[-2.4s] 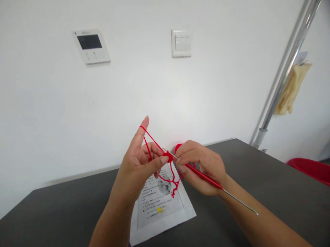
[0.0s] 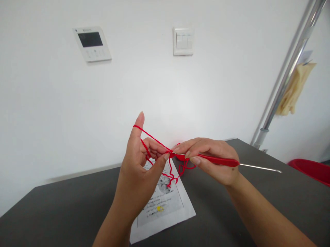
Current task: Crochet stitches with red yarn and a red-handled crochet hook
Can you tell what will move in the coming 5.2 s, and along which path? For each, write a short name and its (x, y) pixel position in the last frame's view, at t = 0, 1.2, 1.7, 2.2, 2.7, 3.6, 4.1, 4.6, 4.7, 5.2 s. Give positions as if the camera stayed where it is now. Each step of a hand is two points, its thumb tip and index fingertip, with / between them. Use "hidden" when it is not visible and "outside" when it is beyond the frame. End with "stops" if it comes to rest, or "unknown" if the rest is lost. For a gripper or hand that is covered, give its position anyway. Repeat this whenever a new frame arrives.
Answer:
red-handled crochet hook: (217, 161) (208, 168) (212, 163) (203, 183) (211, 160) (204, 173) (202, 179) (205, 172) (206, 174) (211, 155)
red yarn crochet piece: (171, 154) (163, 148) (166, 148) (165, 146) (165, 147) (167, 147) (169, 150) (171, 150) (172, 152) (174, 145)
left hand: (172, 151)/(141, 114) (161, 149)/(156, 140) (162, 147)/(142, 122) (162, 147)/(143, 122) (164, 144)/(136, 120) (167, 147)/(136, 116) (170, 148)/(140, 122) (171, 148)/(134, 119) (173, 149)/(139, 121) (152, 134)/(152, 134)
right hand: (189, 158)/(186, 162) (178, 160)/(175, 162) (181, 156)/(179, 159) (178, 166)/(170, 166) (179, 151)/(180, 153) (177, 159)/(174, 161) (177, 164)/(170, 162) (179, 163)/(173, 163) (180, 164)/(174, 164) (182, 152)/(180, 153)

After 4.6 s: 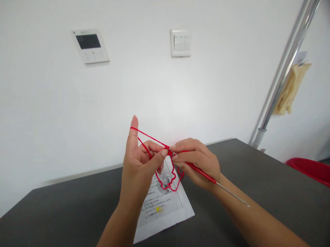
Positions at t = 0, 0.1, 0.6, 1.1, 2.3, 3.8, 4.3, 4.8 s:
red-handled crochet hook: (201, 172) (203, 174) (207, 155) (207, 144) (203, 178) (195, 165) (192, 171) (191, 145)
red yarn crochet piece: (169, 151) (169, 152) (171, 145) (175, 148) (168, 151) (161, 146) (162, 146) (160, 143)
left hand: (168, 148)/(132, 120) (170, 149)/(137, 122) (150, 135)/(150, 135) (151, 136)/(155, 135) (168, 148)/(166, 132) (156, 145)/(163, 136) (156, 145)/(162, 137) (154, 144)/(160, 142)
right hand: (176, 163)/(171, 163) (177, 164)/(171, 165) (179, 152)/(177, 154) (185, 148)/(185, 147) (177, 165)/(170, 166) (171, 156)/(165, 157) (171, 159)/(164, 160) (175, 139)/(176, 142)

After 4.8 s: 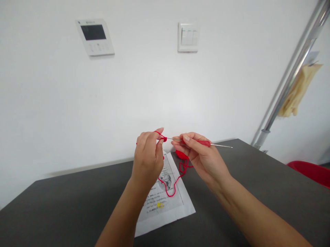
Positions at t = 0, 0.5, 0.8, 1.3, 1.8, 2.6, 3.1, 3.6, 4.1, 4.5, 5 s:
red-handled crochet hook: (197, 143) (200, 160) (199, 144) (199, 146) (202, 156) (202, 148) (203, 145) (195, 170) (202, 162) (203, 163) (201, 145)
red yarn crochet piece: (164, 139) (161, 147) (163, 147) (164, 142) (165, 143) (163, 141) (165, 143) (165, 142) (170, 143) (165, 143) (164, 143)
left hand: (158, 140)/(165, 138) (161, 145)/(162, 137) (162, 144)/(164, 137) (157, 142)/(163, 135) (163, 140)/(165, 133) (160, 140)/(167, 138) (162, 142)/(167, 136) (163, 139)/(162, 128) (171, 141)/(167, 124) (165, 140)/(159, 119) (160, 141)/(166, 130)
right hand: (182, 136)/(181, 139) (177, 156)/(172, 157) (180, 142)/(180, 144) (178, 142)/(178, 143) (177, 150)/(175, 151) (180, 143)/(180, 144) (181, 143)/(181, 145) (176, 159)/(170, 159) (179, 152)/(181, 152) (179, 154)/(177, 154) (180, 142)/(180, 144)

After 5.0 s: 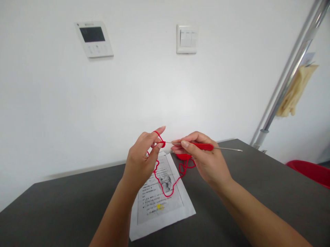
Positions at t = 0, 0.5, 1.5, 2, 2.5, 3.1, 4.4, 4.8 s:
red-handled crochet hook: (200, 146) (198, 146) (189, 177) (189, 176) (195, 159) (192, 174) (197, 140) (189, 145)
red yarn crochet piece: (163, 144) (162, 144) (173, 145) (170, 145) (160, 142) (163, 143) (166, 147) (167, 153)
left hand: (159, 142)/(165, 132) (161, 142)/(161, 130) (174, 144)/(163, 123) (170, 145)/(163, 122) (156, 141)/(162, 127) (158, 142)/(161, 133) (168, 147)/(168, 136) (171, 154)/(169, 137)
right hand: (180, 144)/(180, 145) (179, 142)/(181, 145) (175, 160)/(170, 164) (172, 162)/(169, 161) (176, 150)/(170, 148) (177, 159)/(167, 158) (185, 138)/(183, 141) (183, 140)/(180, 143)

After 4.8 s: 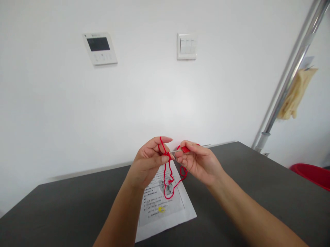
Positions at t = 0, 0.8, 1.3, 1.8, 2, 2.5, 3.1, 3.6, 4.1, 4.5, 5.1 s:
red-handled crochet hook: (189, 148) (196, 154) (212, 174) (212, 172) (218, 172) (201, 151) (215, 174) (209, 159) (229, 175) (213, 176) (196, 148)
red yarn crochet piece: (168, 156) (162, 153) (161, 154) (160, 155) (162, 158) (161, 156) (161, 158) (159, 159) (167, 160) (161, 155) (164, 155)
left hand: (171, 157)/(170, 141) (167, 154)/(169, 137) (162, 157)/(166, 147) (162, 157)/(166, 149) (163, 160)/(166, 151) (163, 157)/(167, 149) (169, 160)/(170, 148) (166, 161)/(168, 148) (172, 157)/(173, 154) (165, 151)/(166, 149) (167, 151)/(169, 150)
right hand: (183, 144)/(181, 147) (188, 150)/(184, 152) (188, 173)/(179, 173) (187, 171)/(179, 171) (191, 173)/(183, 174) (191, 149)/(187, 154) (191, 176)/(181, 174) (194, 163)/(189, 160) (199, 179)/(189, 178) (190, 176)/(179, 176) (188, 138)/(186, 151)

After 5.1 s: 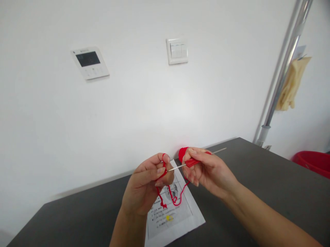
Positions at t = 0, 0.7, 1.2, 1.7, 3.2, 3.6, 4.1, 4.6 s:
red-handled crochet hook: (197, 160) (192, 161) (196, 164) (197, 165) (195, 162) (197, 164) (204, 160) (201, 164)
red yarn crochet piece: (164, 170) (167, 170) (173, 170) (179, 170) (185, 171) (188, 173) (186, 178) (193, 177)
left hand: (167, 166)/(169, 164) (171, 169)/(171, 161) (176, 172)/(177, 163) (180, 171)/(180, 162) (183, 169)/(187, 159) (185, 173)/(192, 164) (187, 178)/(192, 174) (195, 175)/(195, 163)
right hand: (188, 150)/(187, 163) (189, 153)/(188, 160) (191, 159)/(193, 162) (194, 159)/(196, 162) (186, 148)/(196, 160) (187, 146)/(199, 161) (192, 143)/(200, 164) (191, 148)/(202, 161)

